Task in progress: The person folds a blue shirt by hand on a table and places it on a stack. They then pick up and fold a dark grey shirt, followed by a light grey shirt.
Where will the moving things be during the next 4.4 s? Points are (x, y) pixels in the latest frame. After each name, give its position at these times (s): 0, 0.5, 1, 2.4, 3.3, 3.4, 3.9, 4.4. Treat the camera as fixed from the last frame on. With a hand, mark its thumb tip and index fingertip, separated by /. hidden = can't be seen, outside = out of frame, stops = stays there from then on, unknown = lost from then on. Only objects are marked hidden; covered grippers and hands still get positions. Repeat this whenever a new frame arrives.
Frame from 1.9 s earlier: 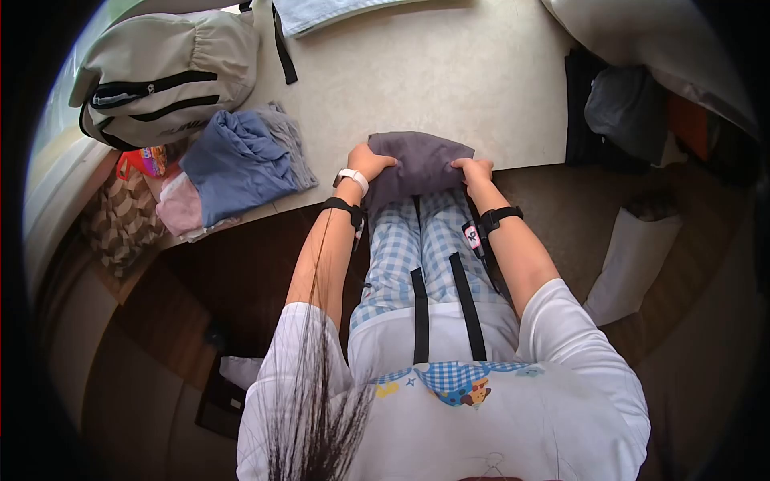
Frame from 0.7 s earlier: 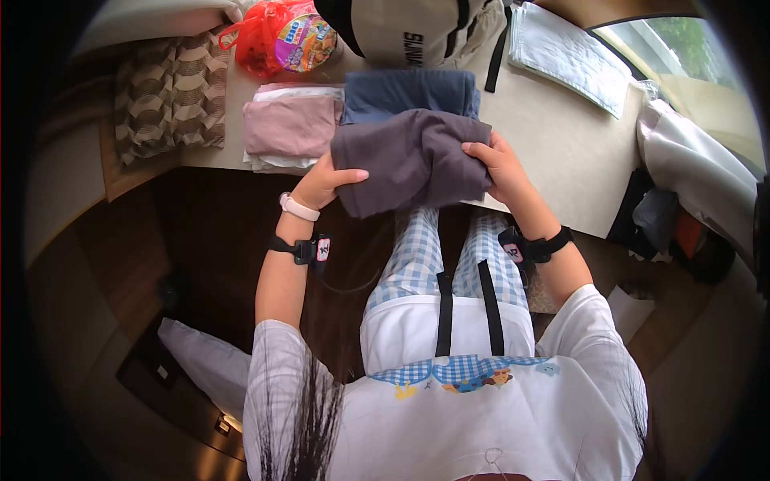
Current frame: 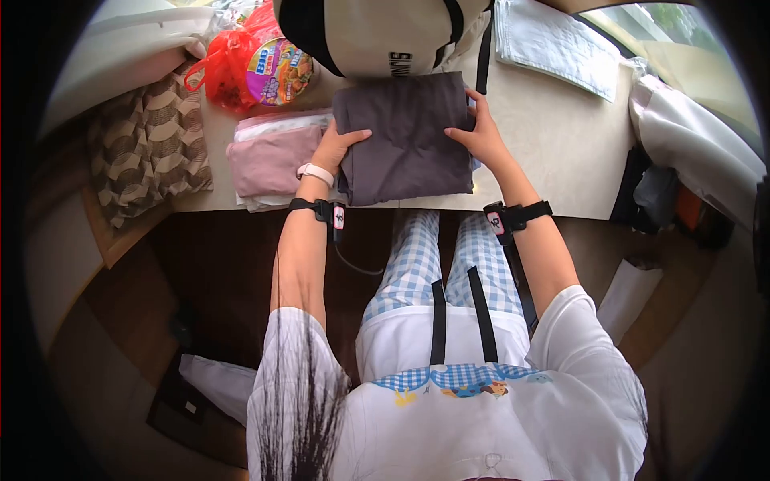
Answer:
folded dark purple-grey shirt: (404, 136) outside stops
grey NBA T-shirt: (656, 192) (656, 192) (656, 192) (639, 254) (636, 296) (652, 283) (663, 319) (657, 305)
left hand: (367, 132)/(360, 111) (407, 141)/(376, 105) (497, 187)/(498, 147) (660, 336)/(671, 316) (582, 431)/(621, 429) (565, 425)/(590, 425) (669, 392)/(696, 367) (606, 460)/(603, 458)
right hand: (449, 127)/(463, 92) (483, 164)/(497, 157) (572, 207)/(569, 208) (667, 323)/(663, 303) (720, 326)/(721, 327) (721, 329)/(725, 328) (690, 401)/(684, 395) (703, 340)/(697, 338)

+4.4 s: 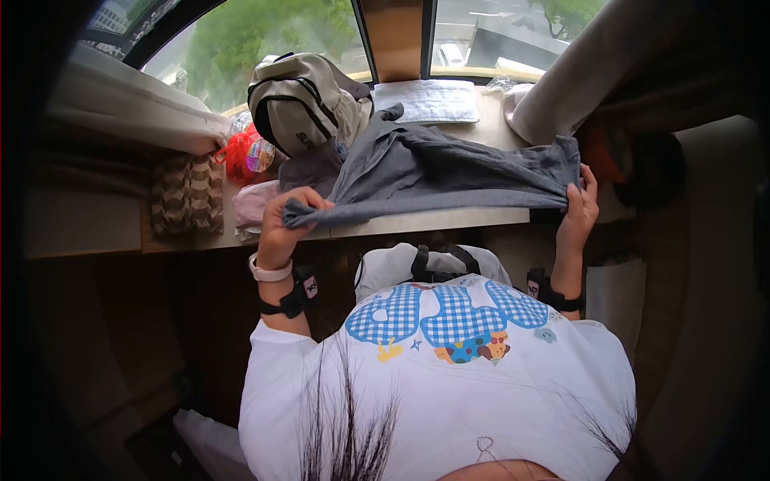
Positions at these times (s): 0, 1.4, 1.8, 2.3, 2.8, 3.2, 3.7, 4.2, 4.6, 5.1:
grey NBA T-shirt: (433, 174) (431, 238) (441, 277) (437, 284) (478, 157) (500, 160) (443, 142) (395, 113) (409, 193) (399, 192)
left hand: (320, 221)/(314, 218) (357, 221)/(365, 223) (238, 297)/(245, 307) (356, 314)/(414, 280) (449, 98)/(454, 87) (480, 194)/(507, 176) (444, 86)/(469, 71) (294, 136)/(329, 60) (297, 188)/(302, 134) (282, 206)/(294, 159)
right hand: (573, 187)/(563, 193) (507, 205)/(501, 198) (610, 283)/(596, 290) (544, 291)/(528, 281) (565, 12)/(515, 20) outside/(649, 23) (518, 81)/(497, 99) (504, 141)/(476, 116) (529, 178)/(523, 154) (543, 189)/(520, 147)

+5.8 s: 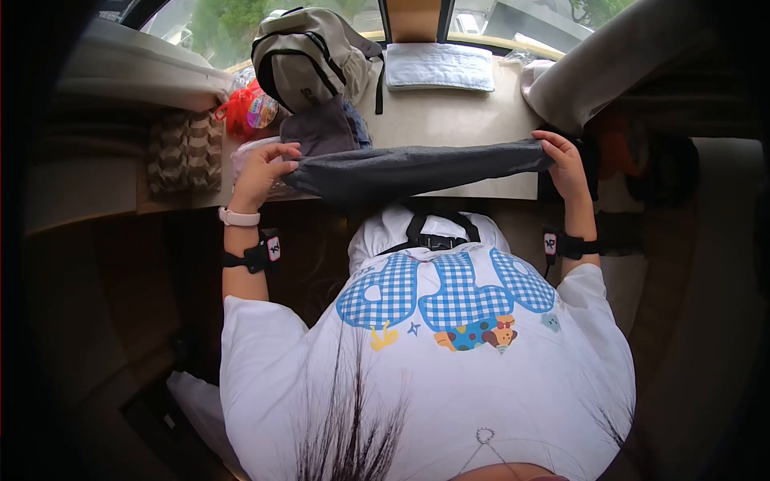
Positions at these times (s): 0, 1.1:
grey NBA T-shirt: (403, 171) (433, 214)
left hand: (292, 166)/(297, 153) (349, 227)/(352, 230)
right hand: (543, 141)/(535, 133) (529, 191)/(533, 201)

